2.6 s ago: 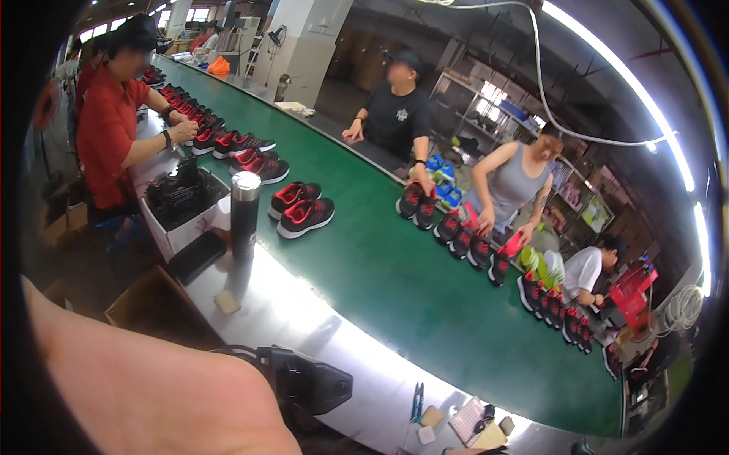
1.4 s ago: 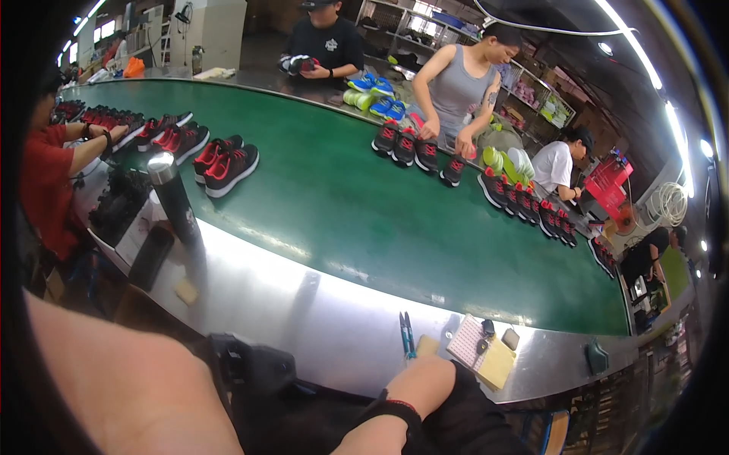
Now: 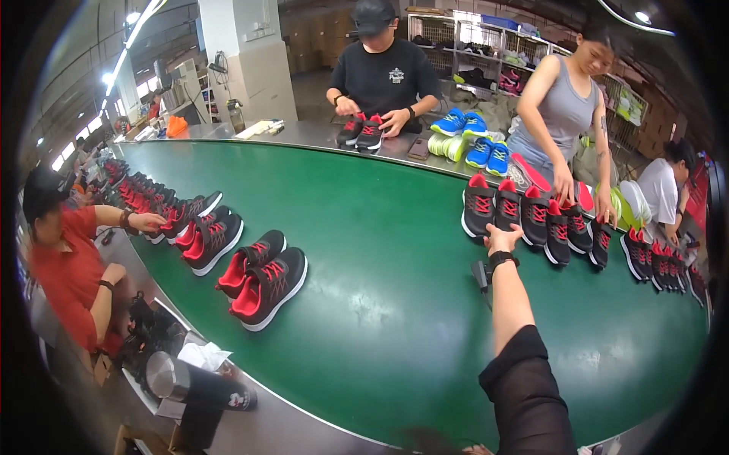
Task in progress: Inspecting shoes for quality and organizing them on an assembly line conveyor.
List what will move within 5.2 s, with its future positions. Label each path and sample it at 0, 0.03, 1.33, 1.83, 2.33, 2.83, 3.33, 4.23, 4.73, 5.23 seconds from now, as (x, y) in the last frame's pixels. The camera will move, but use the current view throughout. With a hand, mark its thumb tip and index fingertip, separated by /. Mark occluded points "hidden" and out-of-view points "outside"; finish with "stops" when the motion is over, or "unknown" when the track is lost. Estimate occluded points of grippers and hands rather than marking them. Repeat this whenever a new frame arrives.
black and red sneaker: (478, 208) (477, 213) outside outside outside outside outside outside outside outside
black and red sneaker: (507, 206) (506, 209) outside outside outside outside stops
right hand: (488, 226)/(511, 224) (487, 231)/(508, 229) outside outside outside outside outside outside outside outside

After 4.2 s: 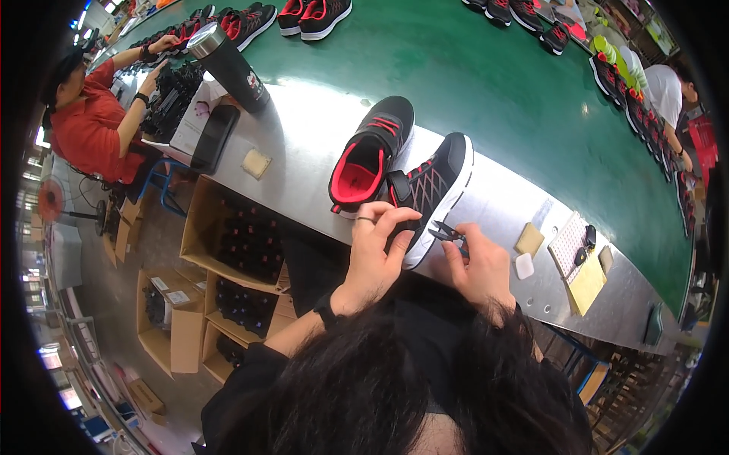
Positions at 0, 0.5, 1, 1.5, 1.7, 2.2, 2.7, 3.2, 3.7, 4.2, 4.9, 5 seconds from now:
black and red sneaker: (433, 191) (436, 190) (437, 191) (432, 199) (432, 199) (433, 200) (462, 217) (428, 180) (427, 187) stops
black and red sneaker: (371, 155) (371, 155) (371, 155) (371, 155) (371, 155) (371, 155) (379, 159) (378, 157) (372, 197) (375, 196) (376, 202) (376, 202)
teal thread snips: (447, 233) (448, 235) (443, 236) (467, 227) (498, 211) (515, 216) (515, 216) (515, 216) (510, 213) (511, 209) (474, 167) (473, 166)
left hand: (409, 232)/(415, 212) (419, 232)/(418, 229) (417, 243)/(426, 241) (387, 240)/(386, 249) (285, 217)/(274, 218) (398, 262)/(398, 211) (411, 274)/(423, 222) (414, 266)/(410, 237) (417, 147)/(426, 143) (423, 158)/(422, 161) (414, 164)/(415, 163) (414, 163)/(415, 162)
right hand: (447, 244)/(459, 236) (447, 248)/(459, 238) (444, 250)/(453, 240) (461, 238)/(471, 230) (492, 223)/(504, 211) (451, 222)/(467, 196) (482, 241)/(492, 211) (451, 220)/(456, 187) (513, 231)/(521, 220) (518, 222)/(524, 219) (490, 170)/(490, 172) (490, 170)/(489, 171)

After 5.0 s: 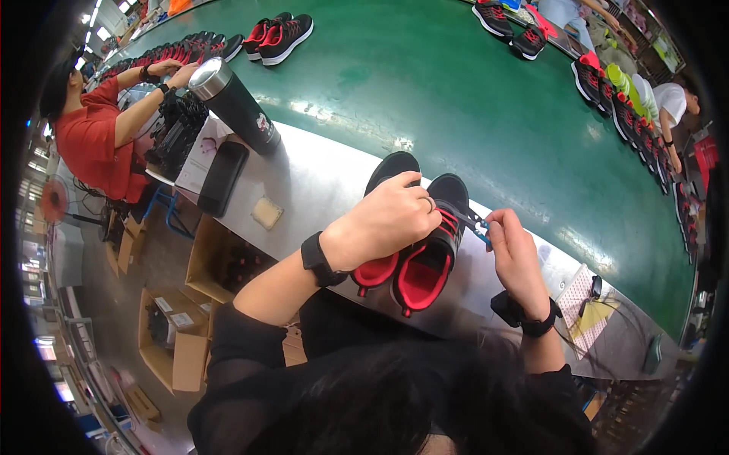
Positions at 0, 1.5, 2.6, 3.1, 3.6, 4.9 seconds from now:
black and red sneaker: (433, 245) (438, 243) (372, 43) (354, 42) stops
black and red sneaker: (379, 257) (379, 257) (322, 31) (318, 24) stops
teal thread snips: (477, 226) (490, 222) (524, 271) (561, 295) stops
left hand: (420, 221)/(421, 219) (407, 191)/(412, 187) (348, 58)/(322, 13) (469, 218)/(469, 223) (473, 224)/(472, 224) (453, 198)/(462, 194)
right hand: (493, 226)/(492, 226) (477, 229)/(483, 224) (504, 284)/(519, 262) (465, 289)/(473, 271) (463, 264)/(469, 264) (443, 178)/(445, 170)

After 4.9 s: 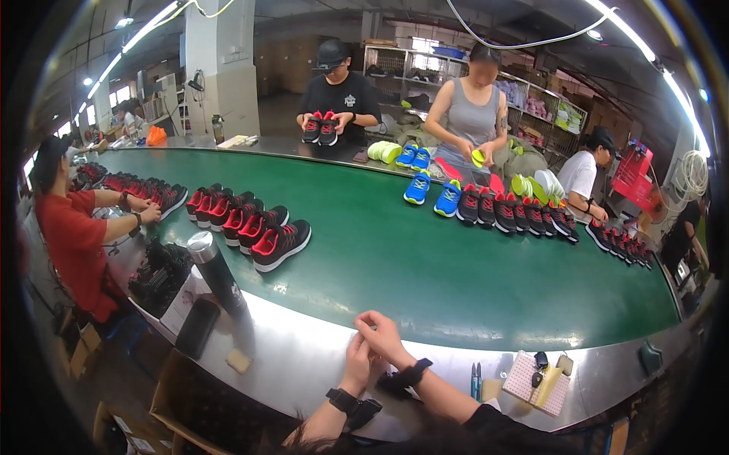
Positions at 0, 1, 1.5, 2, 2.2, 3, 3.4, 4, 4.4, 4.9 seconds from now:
blue and lime sneaker: (418, 187) (418, 187) (418, 187) (418, 187) (418, 187) (418, 187) (418, 187) (378, 177) (387, 250) (441, 287)
blue and lime sneaker: (449, 198) (449, 198) (449, 198) (449, 198) (449, 198) (449, 198) (449, 198) (399, 180) (387, 234) (419, 264)
left hand: (367, 336)/(375, 333) (371, 301)/(378, 305) (366, 298)/(378, 304) unknown
right hand: (357, 324)/(359, 319) (373, 299)/(365, 302) (372, 299)/(365, 304) (378, 300)/(371, 306) (381, 301)/(374, 305) (391, 301)/(394, 295) (403, 230)/(416, 224) (395, 200)/(411, 198) (441, 277)/(436, 265) (429, 319)/(458, 295)

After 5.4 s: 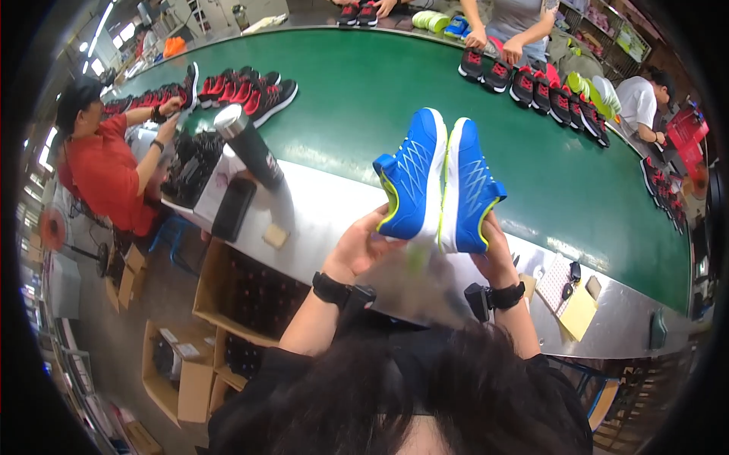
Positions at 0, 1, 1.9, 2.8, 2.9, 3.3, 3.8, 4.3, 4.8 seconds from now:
blue and lime sneaker: (469, 188) (458, 244) (460, 227) (335, 124) stops
blue and lime sneaker: (412, 176) (389, 255) (408, 231) (311, 111) stops
left hand: (385, 216)/(401, 206) (362, 293)/(355, 257) (397, 300)/(376, 264) (367, 191)/(365, 182) (372, 198)/(374, 193) (375, 203)/(379, 201) (375, 200)/(379, 198) (378, 199)/(382, 198) (379, 190)/(385, 192)
right hand: (475, 220)/(468, 198) (471, 275)/(481, 239) (452, 296)/(476, 253) (388, 194)/(390, 188) (390, 202)/(390, 197) (412, 194)/(407, 196) (410, 192)/(404, 195) (413, 188)/(408, 191) (421, 182)/(414, 181)

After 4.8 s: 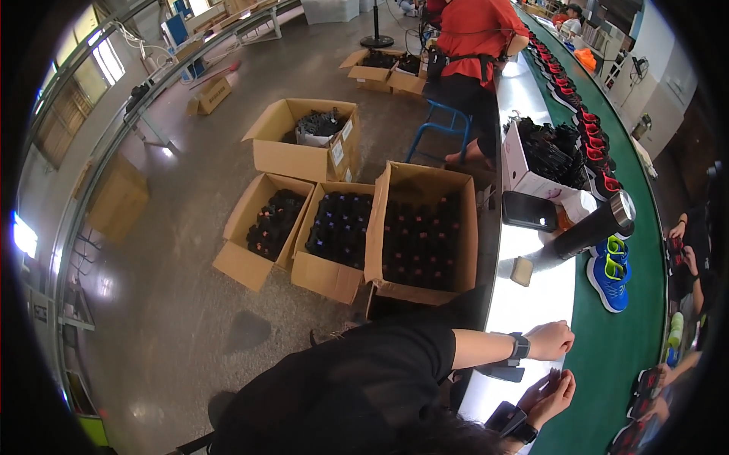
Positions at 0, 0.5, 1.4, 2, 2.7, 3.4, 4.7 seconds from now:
left hand: (564, 344)/(562, 350) (565, 348)/(563, 354) (550, 342)/(556, 344) (547, 333)/(552, 339) (550, 343)/(552, 348) stops
right hand: (569, 378)/(567, 371) (570, 378)/(567, 372) (558, 371)/(553, 370) (555, 366)/(551, 362) (554, 369)/(550, 365) (550, 368)/(547, 365) (555, 372)/(550, 369)

